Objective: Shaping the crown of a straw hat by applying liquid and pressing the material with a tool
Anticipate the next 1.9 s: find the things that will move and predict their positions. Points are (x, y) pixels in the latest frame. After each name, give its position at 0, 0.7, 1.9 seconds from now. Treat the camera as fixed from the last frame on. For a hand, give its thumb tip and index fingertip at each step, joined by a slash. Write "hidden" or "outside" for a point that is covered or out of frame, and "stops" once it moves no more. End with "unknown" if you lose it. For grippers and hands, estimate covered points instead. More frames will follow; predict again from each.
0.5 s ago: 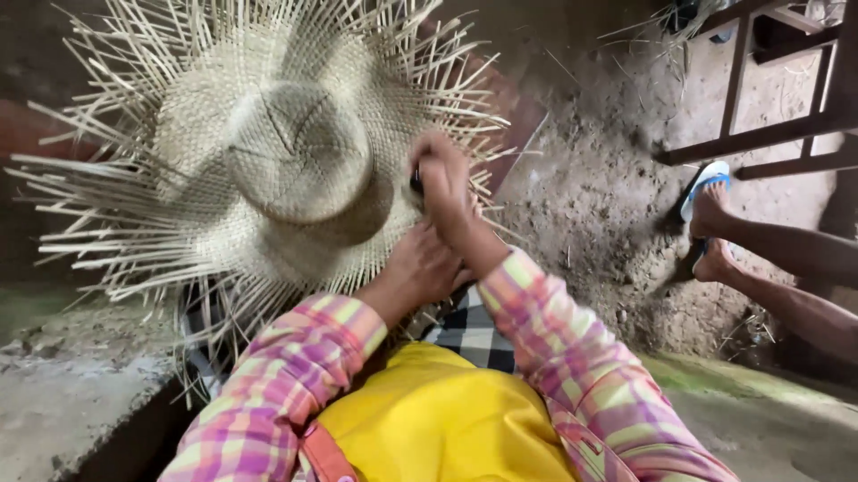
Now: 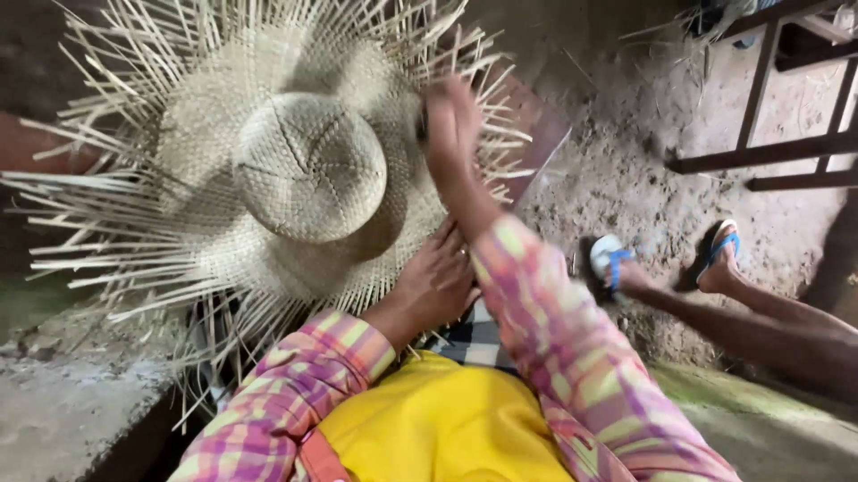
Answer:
small dark pressing tool: (422, 127) (429, 207) (434, 203)
left hand: (488, 288)/(480, 262) (487, 285)/(486, 261) (469, 284)/(488, 250)
right hand: (426, 110)/(413, 115) (435, 183)/(419, 194) (447, 179)/(430, 192)

